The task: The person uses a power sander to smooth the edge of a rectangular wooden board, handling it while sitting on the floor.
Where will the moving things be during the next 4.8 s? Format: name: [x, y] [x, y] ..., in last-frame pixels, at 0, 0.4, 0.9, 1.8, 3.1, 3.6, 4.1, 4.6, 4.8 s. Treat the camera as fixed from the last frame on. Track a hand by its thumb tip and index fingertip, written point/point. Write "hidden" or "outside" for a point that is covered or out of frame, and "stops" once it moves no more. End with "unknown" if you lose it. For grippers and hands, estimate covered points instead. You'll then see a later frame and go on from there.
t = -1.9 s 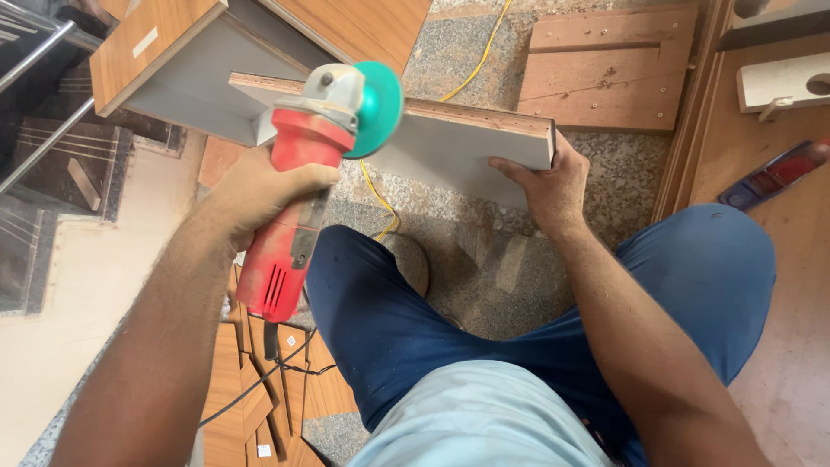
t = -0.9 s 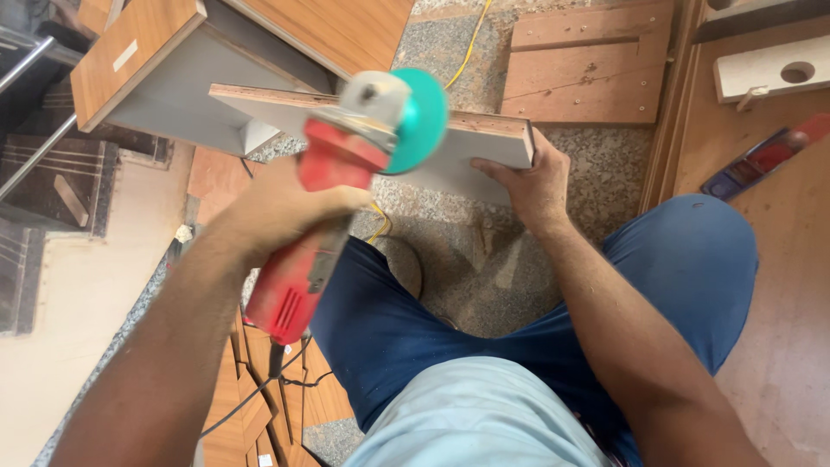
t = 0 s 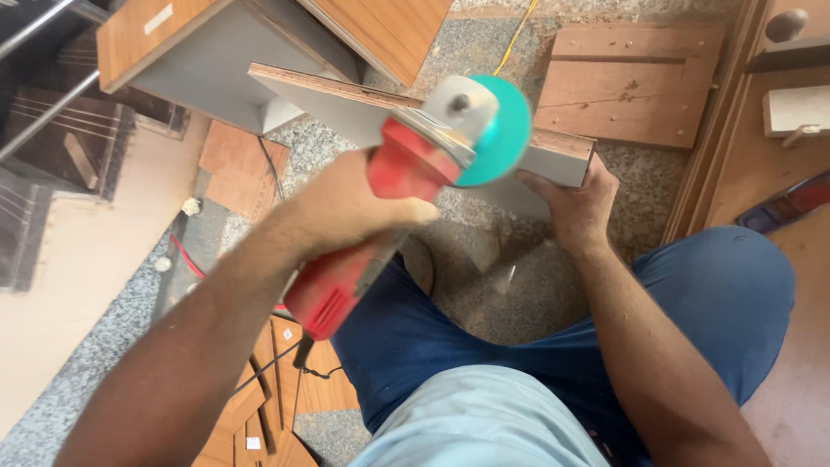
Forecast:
red angle grinder with green sanding disc: [389, 201] [319, 184] [277, 176] [361, 207] [268, 181] [202, 183] [221, 148] [217, 147] [229, 155]
grey laminated plywood board: [434, 143] [444, 149] [442, 152] [437, 150] [465, 145] [487, 135] [496, 144] stops
left hand: [427, 217]/[419, 183] [351, 181]/[347, 172] [308, 159]/[302, 154] [395, 214]/[387, 195] [290, 174]/[280, 156] [219, 174]/[216, 163] [237, 130]/[240, 126] [237, 129]/[242, 127] [248, 139]/[252, 136]
right hand: [522, 174]/[551, 151] [527, 174]/[556, 159] [525, 177]/[553, 162] [523, 175]/[551, 159] [544, 154]/[576, 137] [590, 150]/[621, 137] [589, 160]/[620, 148] [593, 163]/[619, 154] [595, 163]/[620, 157]

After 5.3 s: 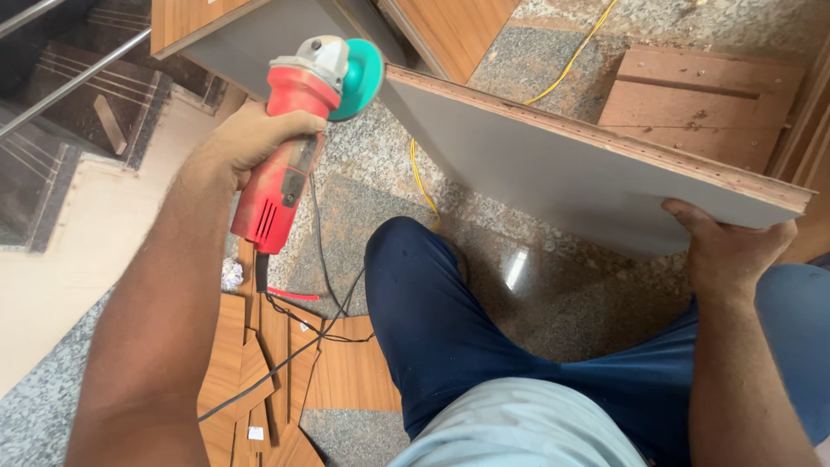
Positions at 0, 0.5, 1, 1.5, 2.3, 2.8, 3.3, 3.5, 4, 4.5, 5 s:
red angle grinder with green sanding disc: [293, 140] [309, 153] [308, 152] [307, 148] [346, 169] [337, 164] [347, 171] [337, 168] [397, 188] [357, 163] [304, 130]
grey laminated plywood board: [571, 163] [562, 161] [562, 162] [563, 163] [559, 167] [555, 168] [549, 172] [547, 171] [551, 172] [557, 168] [569, 165]
left hand: [317, 125]/[314, 118] [338, 143]/[332, 141] [335, 144]/[331, 143] [336, 138]/[331, 133] [377, 171]/[369, 148] [368, 158]/[362, 149] [383, 164]/[377, 155] [368, 160]/[358, 158] [433, 202]/[422, 182] [388, 168]/[374, 153] [330, 119]/[323, 117]
right hand: [669, 198]/[697, 191] [662, 195]/[689, 190] [661, 198]/[687, 190] [663, 197]/[689, 193] [658, 197]/[684, 194] [654, 197]/[677, 197] [648, 200]/[675, 196] [645, 202]/[674, 196] [643, 201]/[679, 194] [652, 202]/[678, 200] [670, 204]/[698, 201]

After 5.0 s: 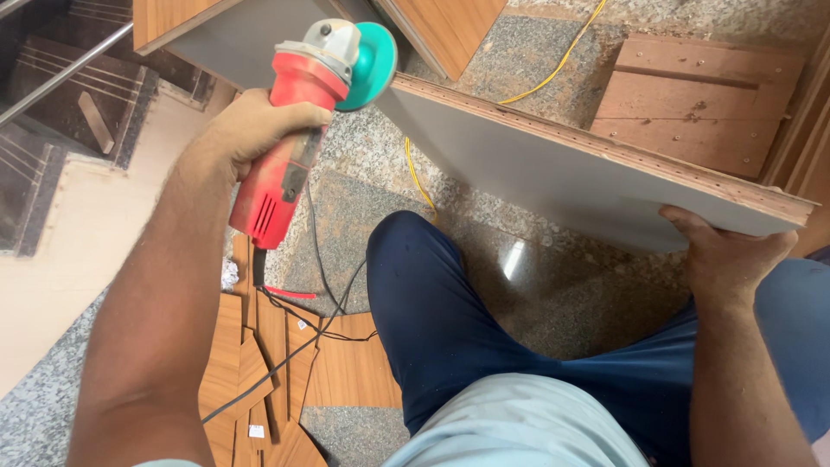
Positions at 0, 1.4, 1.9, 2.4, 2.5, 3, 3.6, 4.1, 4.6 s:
red angle grinder with green sanding disc: [296, 130] [315, 157] [309, 158] [360, 175] [352, 168] [393, 185] [410, 188] [419, 185] [425, 185]
left hand: [322, 119]/[316, 116] [346, 152]/[338, 146] [340, 149]/[333, 144] [387, 184]/[365, 166] [385, 169]/[374, 151] [427, 200]/[414, 183] [442, 209]/[431, 181] [455, 206]/[448, 172] [463, 210]/[454, 177]

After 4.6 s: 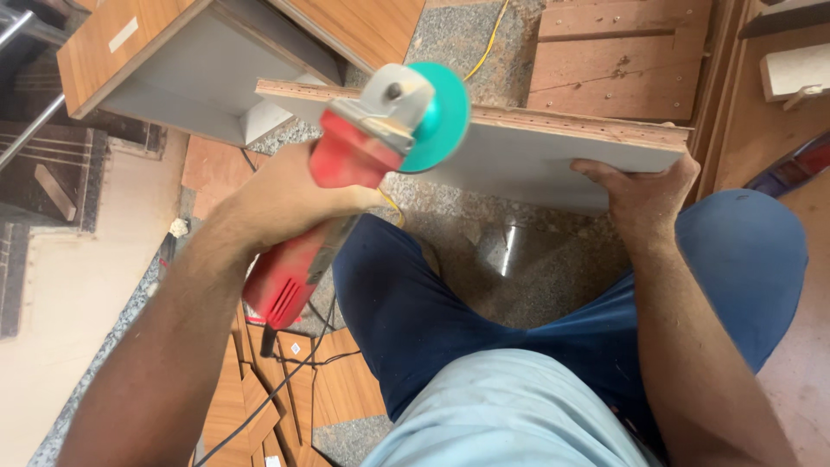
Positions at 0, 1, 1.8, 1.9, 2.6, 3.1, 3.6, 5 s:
red angle grinder with green sanding disc: [337, 187] [450, 194] [471, 193] [453, 192] [398, 190] [314, 188] [214, 172] [204, 174]
grey laminated plywood board: [480, 145] [465, 136] [458, 136] [459, 136] [472, 141] [506, 143] [501, 131] [500, 131]
left hand: [376, 204]/[371, 171] [488, 222]/[466, 184] [512, 228]/[495, 186] [504, 221]/[485, 177] [435, 219]/[425, 177] [345, 198]/[334, 178] [237, 158]/[236, 153] [228, 156]/[227, 156]
right hand: [578, 154]/[610, 141] [580, 155]/[615, 133] [591, 140]/[615, 133] [580, 152]/[612, 135] [572, 157]/[610, 141] [601, 151]/[632, 140] stops

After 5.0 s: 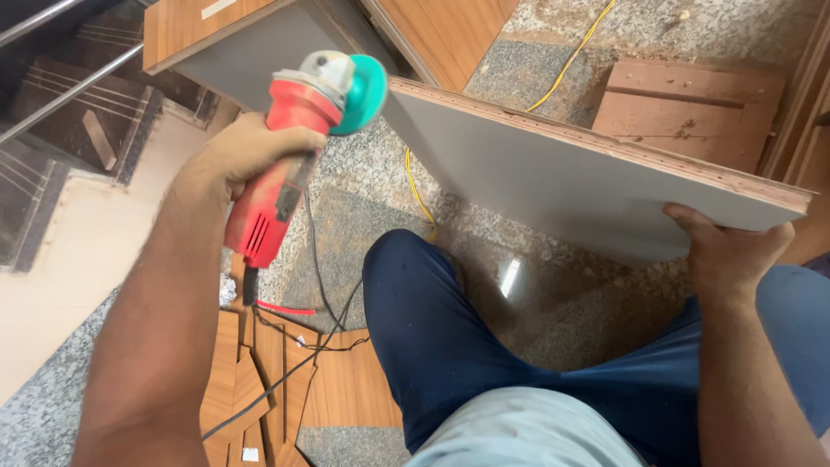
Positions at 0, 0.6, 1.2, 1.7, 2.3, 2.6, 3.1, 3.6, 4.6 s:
red angle grinder with green sanding disc: [290, 156] [357, 174] [388, 190] [378, 190] [369, 182] [314, 159] [269, 146] [300, 160] [408, 197]
left hand: [320, 144]/[312, 143] [386, 175]/[376, 156] [421, 197]/[410, 181] [412, 191]/[402, 176] [400, 187]/[388, 173] [346, 154]/[340, 145] [290, 133]/[286, 128] [327, 150]/[322, 133] [441, 215]/[431, 188]
right hand: [669, 204]/[695, 201] [666, 201]/[689, 195] [652, 201]/[679, 202] [655, 204]/[685, 198] [657, 210]/[684, 203] [661, 211]/[684, 205] [667, 205]/[696, 202] [674, 209]/[701, 204] [654, 206]/[684, 200]

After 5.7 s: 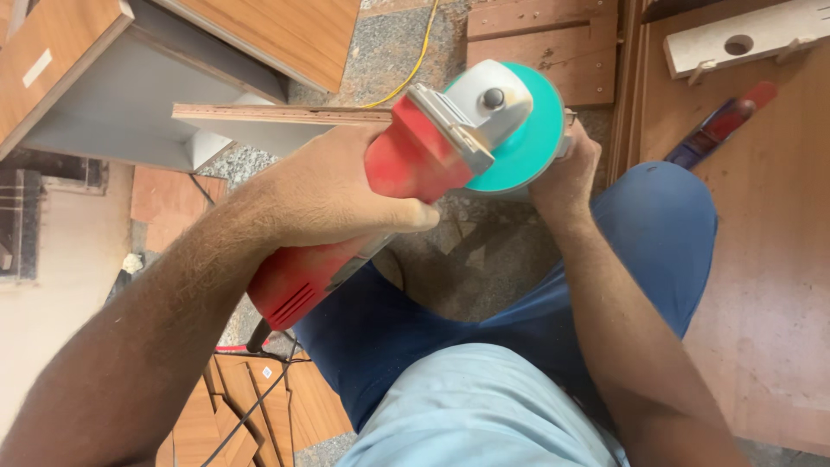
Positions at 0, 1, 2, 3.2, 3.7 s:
red angle grinder with green sanding disc: [396, 195] [81, 240] [162, 360] [197, 354] [172, 339]
grey laminated plywood board: [389, 140] [421, 124] [411, 93] [431, 125] [402, 142]
left hand: [424, 226]/[417, 154] [71, 210]/[89, 203] [151, 357]/[162, 337] [190, 350]/[199, 334] [170, 340]/[175, 321]
right hand: [526, 127]/[541, 124] [514, 149]/[530, 123] [487, 97]/[524, 89] [362, 98]/[390, 41] [563, 176]/[598, 50]

